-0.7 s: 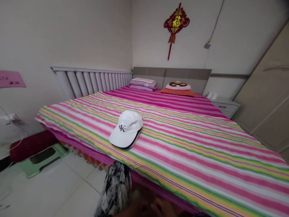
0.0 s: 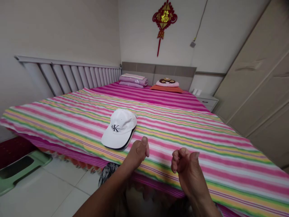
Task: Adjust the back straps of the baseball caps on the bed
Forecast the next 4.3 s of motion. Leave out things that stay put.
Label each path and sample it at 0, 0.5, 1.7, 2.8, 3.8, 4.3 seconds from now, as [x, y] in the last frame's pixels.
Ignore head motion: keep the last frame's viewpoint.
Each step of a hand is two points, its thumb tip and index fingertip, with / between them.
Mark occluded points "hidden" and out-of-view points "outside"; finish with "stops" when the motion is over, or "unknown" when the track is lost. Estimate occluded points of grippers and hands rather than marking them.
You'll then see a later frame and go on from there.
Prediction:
white baseball cap with CK logo: [120, 128] [120, 128] [119, 127] [122, 116] [153, 171] [154, 182]
left hand: [144, 136]/[147, 156] [130, 144]/[133, 151] [109, 145]/[108, 147] [112, 134]/[108, 134] [131, 160]/[135, 157] [128, 164]/[133, 157]
right hand: [196, 151]/[182, 157] [150, 180]/[152, 182] [152, 197]/[153, 198] unknown

